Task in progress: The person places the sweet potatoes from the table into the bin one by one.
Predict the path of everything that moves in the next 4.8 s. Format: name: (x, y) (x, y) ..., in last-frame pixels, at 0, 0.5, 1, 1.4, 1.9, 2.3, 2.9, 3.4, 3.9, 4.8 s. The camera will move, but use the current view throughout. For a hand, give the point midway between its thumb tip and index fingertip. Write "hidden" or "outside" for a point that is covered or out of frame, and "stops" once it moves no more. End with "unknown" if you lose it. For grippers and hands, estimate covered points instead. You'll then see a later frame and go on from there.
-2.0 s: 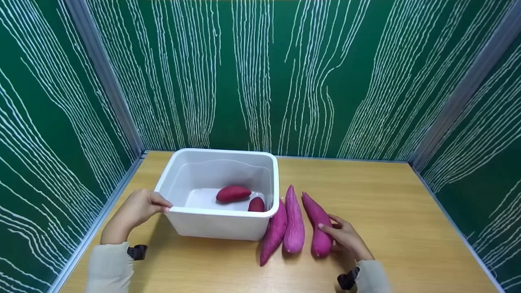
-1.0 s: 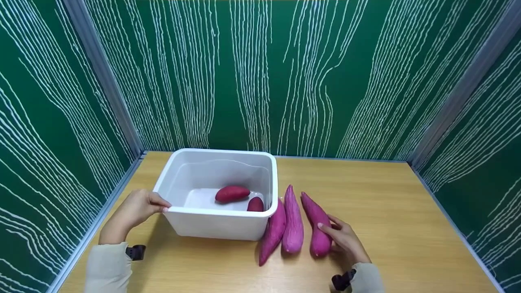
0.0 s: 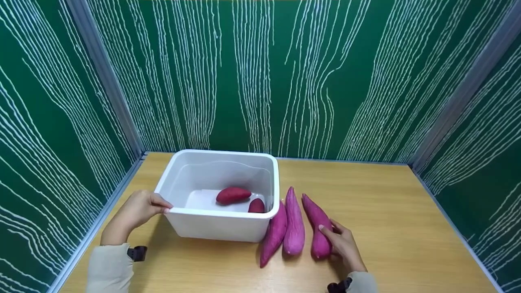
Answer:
large magenta sweet potato with a bent body: (319, 226) (319, 226) (320, 225) (321, 223) (322, 216) (323, 210) (319, 199) (317, 191) (313, 181) (302, 169)
right hand: (336, 221) (336, 220) (335, 221) (338, 218) (339, 211) (338, 207) (334, 195) (333, 186) (328, 177) (317, 164)

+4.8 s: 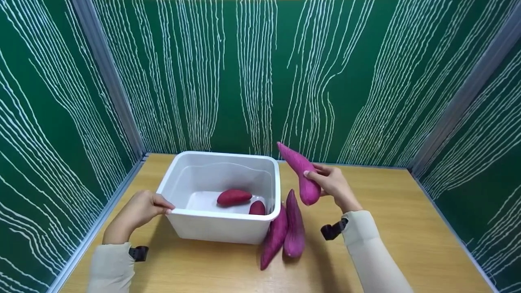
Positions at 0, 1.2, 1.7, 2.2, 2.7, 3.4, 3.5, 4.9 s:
large magenta sweet potato with a bent body: (304, 172) (285, 164) (277, 161) (270, 161) (264, 163) (261, 165) (261, 166) (261, 170)
right hand: (318, 167) (299, 158) (290, 155) (282, 155) (276, 157) (274, 159) stops

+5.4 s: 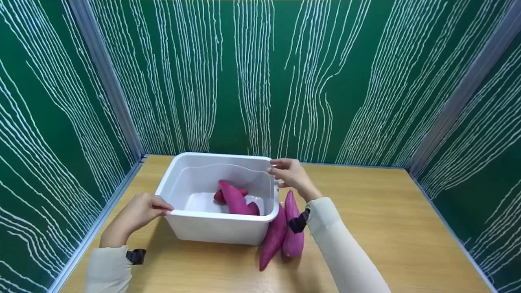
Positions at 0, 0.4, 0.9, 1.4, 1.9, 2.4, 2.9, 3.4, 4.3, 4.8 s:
right hand: (279, 165) (284, 167) (292, 173) (300, 183) (305, 190) (310, 201) (314, 213) (312, 219) (308, 223) (307, 224)

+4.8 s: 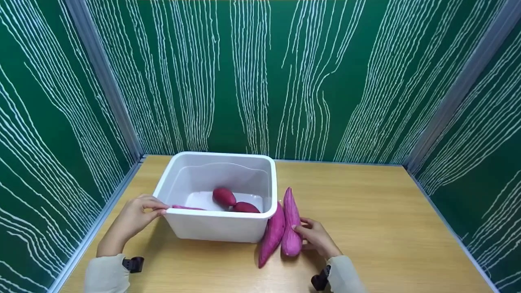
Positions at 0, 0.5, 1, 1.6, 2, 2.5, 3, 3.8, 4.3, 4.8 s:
long light purple ridged sweet potato: (291, 224) (292, 224) (295, 221) (301, 213) (304, 209) (305, 201) (304, 193) (298, 179) (288, 173) (282, 170)
right hand: (306, 221) (306, 221) (309, 219) (317, 211) (318, 206) (318, 197) (318, 190) (312, 175) (300, 169) (294, 167)

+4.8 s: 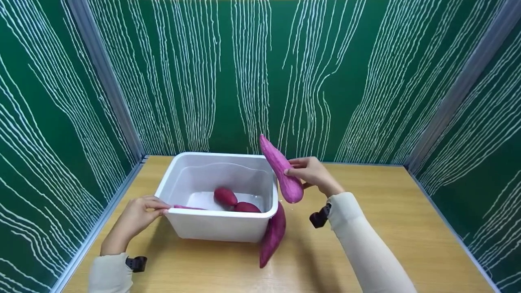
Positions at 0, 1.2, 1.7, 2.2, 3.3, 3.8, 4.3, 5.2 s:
long light purple ridged sweet potato: (282, 170) (263, 169) (258, 170) (256, 170) (239, 204) stops
right hand: (295, 167) (275, 166) (270, 166) (269, 167) (276, 165) (283, 164) (294, 168) (305, 191)

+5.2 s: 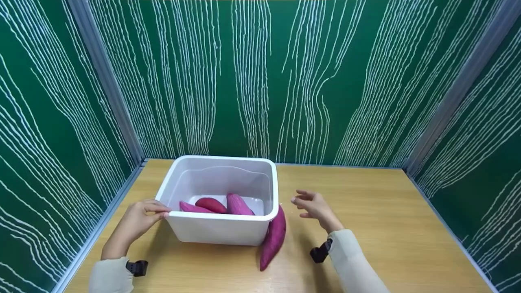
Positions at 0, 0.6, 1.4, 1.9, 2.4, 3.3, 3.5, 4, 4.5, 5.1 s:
curved dark magenta sweet potato: (275, 237) (275, 237) (275, 237) (275, 237) (274, 236) (275, 237) (276, 237) (280, 236) (284, 233) (291, 227)
right hand: (304, 193) (304, 211) (297, 219) (294, 222) (292, 223) (290, 223) (291, 223) (295, 223) (299, 220) (306, 214)

